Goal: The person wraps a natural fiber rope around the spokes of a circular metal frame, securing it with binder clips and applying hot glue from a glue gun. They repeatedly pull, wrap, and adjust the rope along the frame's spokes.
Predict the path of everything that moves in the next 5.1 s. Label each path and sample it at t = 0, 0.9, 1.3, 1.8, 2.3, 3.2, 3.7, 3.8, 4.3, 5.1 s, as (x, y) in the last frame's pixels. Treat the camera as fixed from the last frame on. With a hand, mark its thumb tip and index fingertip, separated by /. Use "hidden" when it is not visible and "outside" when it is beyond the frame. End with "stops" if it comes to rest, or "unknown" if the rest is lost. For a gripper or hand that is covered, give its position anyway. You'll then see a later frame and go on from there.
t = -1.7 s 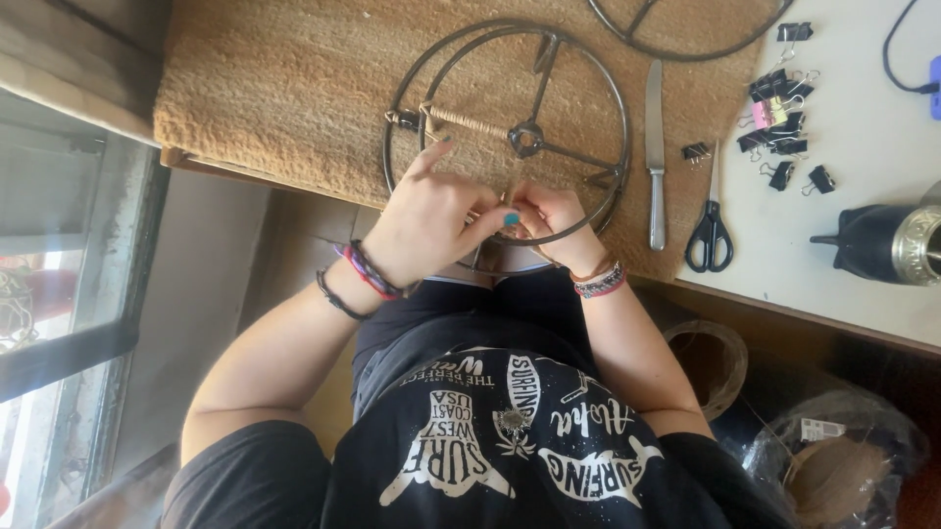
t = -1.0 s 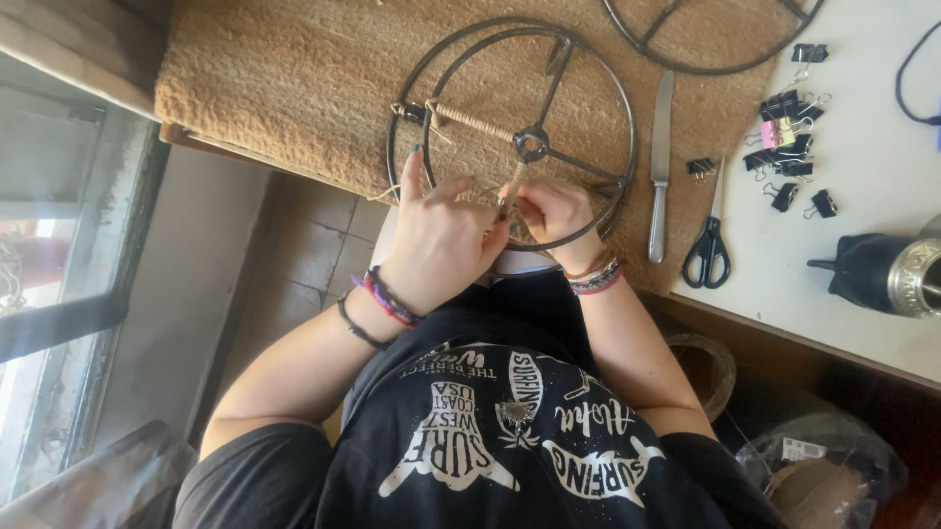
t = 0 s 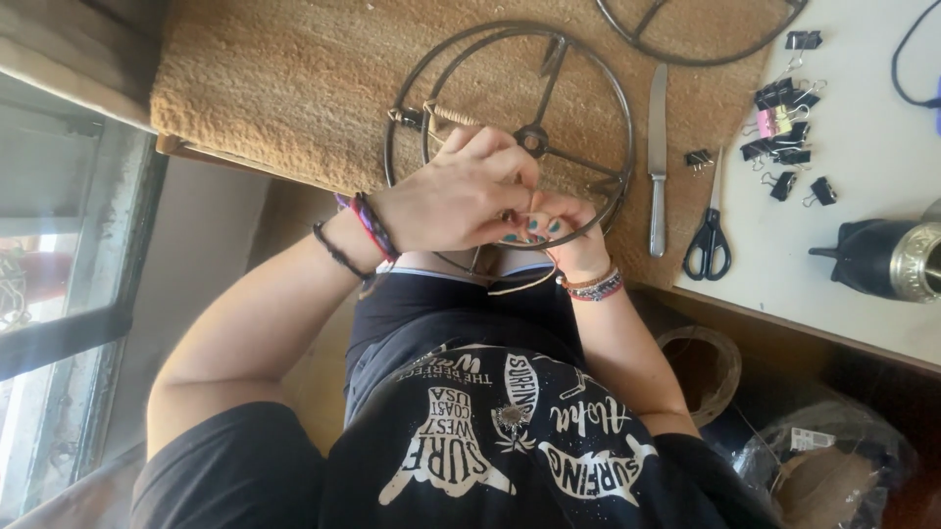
circular metal frame with wrapped spokes: (519, 141) (529, 142) (533, 151) (535, 141) (531, 145) (533, 147) (517, 153) (515, 163) (520, 123) (538, 115)
natural fiber rope: (518, 223) (501, 229) (503, 234) (517, 230) (517, 238) (510, 249) (507, 265) (516, 270) (492, 228) (530, 208)
black binder clip: (698, 157) (698, 157) (698, 157) (698, 157) (698, 157) (698, 157) (698, 157) (698, 157) (698, 157) (743, 152)
left hand: (522, 233)/(513, 213) (495, 177)/(463, 205) (502, 198)/(458, 210) (521, 217)/(527, 215) (531, 224)/(538, 211) (526, 226)/(533, 221) (552, 216)/(534, 219) (562, 233)/(528, 231) (523, 186)/(520, 201) (512, 210)/(505, 208)
right hand: (546, 217)/(532, 222) (520, 235)/(497, 190) (526, 229)/(511, 221) (587, 218)/(573, 229) (555, 224)/(563, 229) (515, 224)/(522, 222) (508, 207)/(511, 220) (502, 213)/(504, 223) (502, 227)/(501, 206) (720, 174)/(726, 162)

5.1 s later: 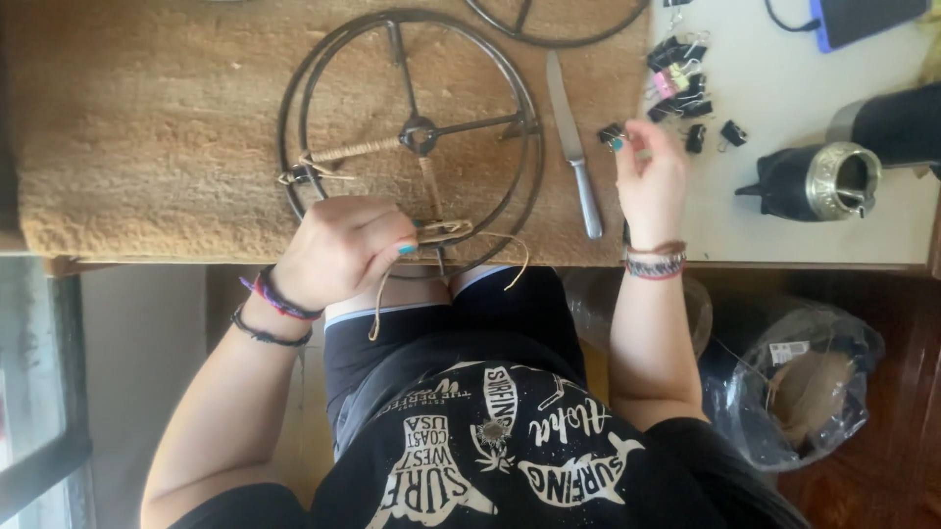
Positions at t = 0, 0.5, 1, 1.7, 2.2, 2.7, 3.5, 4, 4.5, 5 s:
circular metal frame with wrapped spokes: (415, 141) (410, 144) (408, 144) (391, 144) (405, 139) (406, 131) outside stops
natural fiber rope: (435, 234) (418, 242) (399, 242) (352, 245) (377, 238) (393, 231) outside stops
black binder clip: (612, 135) (612, 115) (400, 215) (403, 208) (412, 203) (426, 199) outside stops
mate cup with metal straw: (813, 182) (813, 182) (813, 182) (813, 182) (813, 182) (813, 182) (813, 182) (348, 183) (365, 275) (398, 236)
black thermos with handle: (900, 129) (900, 129) (900, 129) (900, 129) (900, 129) (900, 129) (900, 129) outside outside (645, 194)
left hand: (409, 247)/(408, 242) (412, 253)/(416, 246) (416, 248)/(417, 244) (417, 260)/(416, 256) (425, 251)/(424, 248) (423, 246)/(413, 252) (360, 291)/(347, 240) (384, 230)/(312, 142) (410, 314)/(331, 222) (441, 262)/(356, 195)
right hand: (618, 145)/(620, 132) (635, 123)/(639, 119) (488, 205)/(485, 205) (492, 202)/(489, 191) (493, 202)/(497, 190) (489, 192)/(485, 179) (476, 176)/(460, 179) outside (684, 1)/(673, 17) (649, 223)/(755, 203)

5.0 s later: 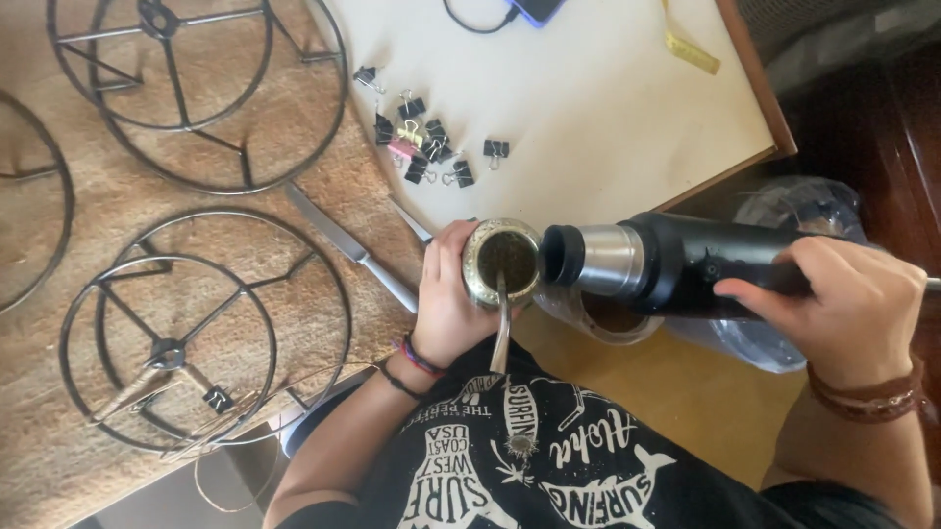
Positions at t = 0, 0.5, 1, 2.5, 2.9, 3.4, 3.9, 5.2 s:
natural fiber rope: (206, 438) (206, 438) (206, 438) (206, 438) (206, 438) (206, 438) (423, 334) (463, 302)
mate cup with metal straw: (503, 263) (506, 264) (505, 262) (533, 250) (550, 236) (795, 343) stops
black thermos with handle: (706, 266) (710, 270) (711, 260) (714, 81) (696, 89) (841, 325) stops
left hand: (528, 293)/(477, 226) (525, 291)/(484, 227) (526, 295)/(482, 225) (547, 292)/(511, 214) (560, 284)/(523, 197) (468, 354)/(480, 351) (398, 309)/(397, 294) (400, 294)/(404, 278)
right hand: (710, 288)/(796, 287) (690, 298)/(795, 296) (706, 295)/(801, 275) (851, 127)/(785, 152) (812, 163)/(757, 179) (612, 421)/(597, 394) (533, 297)/(540, 292) (525, 274)/(528, 271)

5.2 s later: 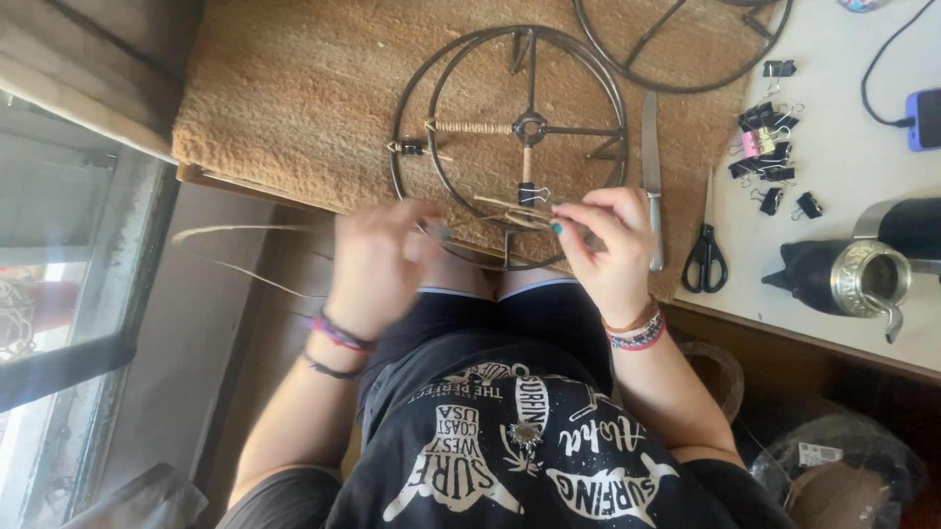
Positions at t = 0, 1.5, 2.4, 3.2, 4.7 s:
natural fiber rope: (493, 217) (582, 203) (547, 257) (485, 265) (564, 243)
left hand: (430, 229)/(435, 213) (471, 188)/(454, 206) (472, 257)/(471, 258) (460, 274)/(469, 251) (454, 236)/(438, 247)
right hand: (557, 213)/(560, 209) (714, 180)/(715, 216) (602, 253)/(620, 261) (536, 274)/(534, 272) (677, 230)/(697, 237)

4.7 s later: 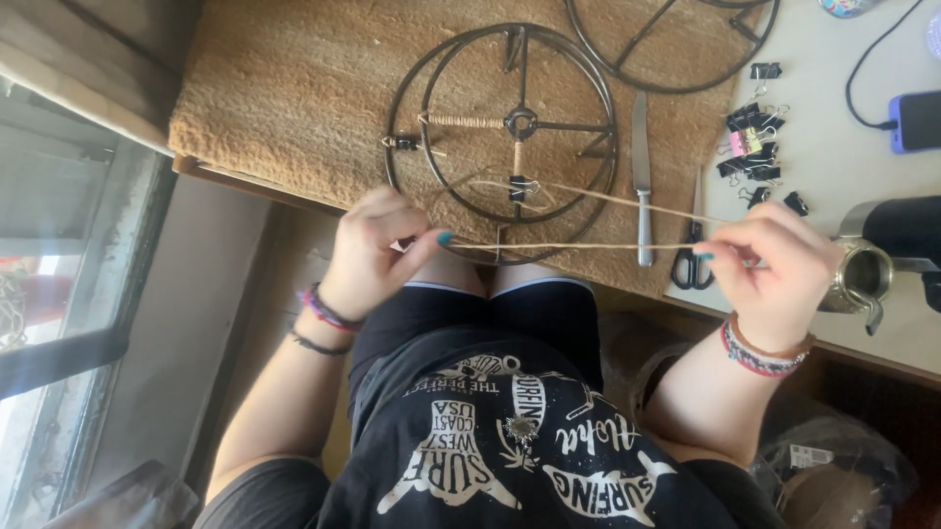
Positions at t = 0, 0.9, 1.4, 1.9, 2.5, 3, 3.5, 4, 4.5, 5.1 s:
natural fiber rope: (566, 245) (546, 226) (489, 239) (544, 218) (548, 222) (553, 266) (552, 265) (538, 245) (515, 268) (534, 230)
left hand: (457, 238)/(441, 249) (402, 233)/(412, 226) (374, 215)/(367, 220) (521, 215)/(505, 209) (479, 221)/(470, 211) (506, 273)/(513, 256) (483, 258)/(488, 252) (430, 227)/(414, 240) (472, 270)/(485, 270) (471, 227)/(471, 225)
right hand: (676, 234)/(695, 241) (626, 239)/(641, 243) (593, 244)/(582, 230) (579, 221)/(572, 206) (617, 213)/(620, 221) (602, 275)/(625, 272) (592, 266)/(616, 272) (628, 253)/(646, 270) (551, 275)/(545, 268) (601, 226)/(596, 245)

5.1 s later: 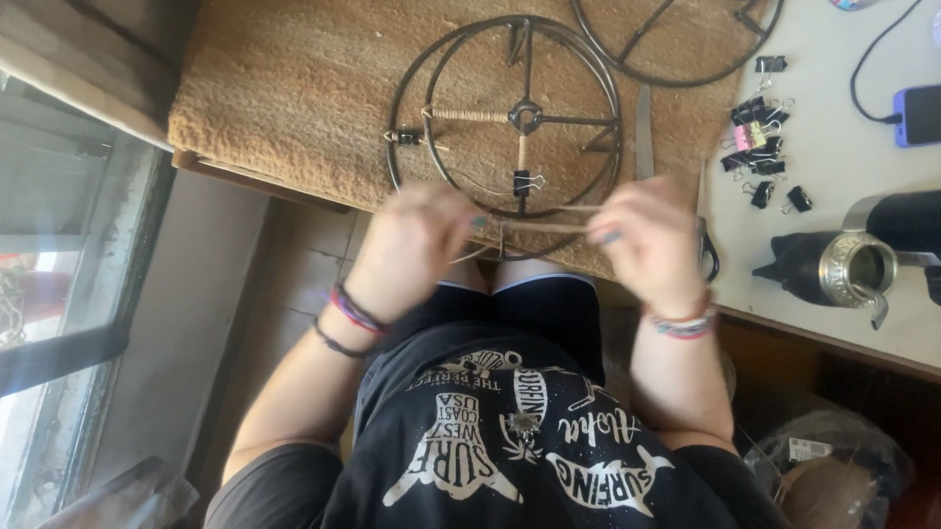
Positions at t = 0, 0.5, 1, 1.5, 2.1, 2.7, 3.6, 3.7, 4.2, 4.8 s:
circular metal frame with wrapped spokes: (513, 126) (513, 126) (513, 126) (513, 126) (513, 126) (513, 126) (513, 126) (513, 126) (525, 142) (529, 137)
natural fiber rope: (537, 226) (562, 242) (555, 239) (526, 224) (510, 250) (486, 208) (504, 221) (524, 221) (508, 211) (557, 214)
black binder clip: (523, 182) (523, 182) (523, 182) (523, 182) (523, 182) (528, 194) (715, 173) (719, 188) (682, 160) (682, 160)
left hand: (473, 223)/(473, 221) (480, 243)/(480, 237) (482, 245)/(482, 243) (423, 232)/(423, 226) (454, 236)/(459, 224) (479, 215)/(472, 179) (472, 226)/(492, 221) (489, 222)/(503, 218) (499, 236)/(486, 229) (561, 220)/(551, 208)
right hand: (604, 222)/(599, 242) (635, 226)/(643, 250) (617, 232)/(643, 261) (618, 244)/(643, 256) (592, 261)/(592, 259) (549, 193)/(559, 194) (703, 186)/(705, 197) (708, 192)/(724, 201) (532, 222)/(524, 208) (570, 210)/(560, 209)

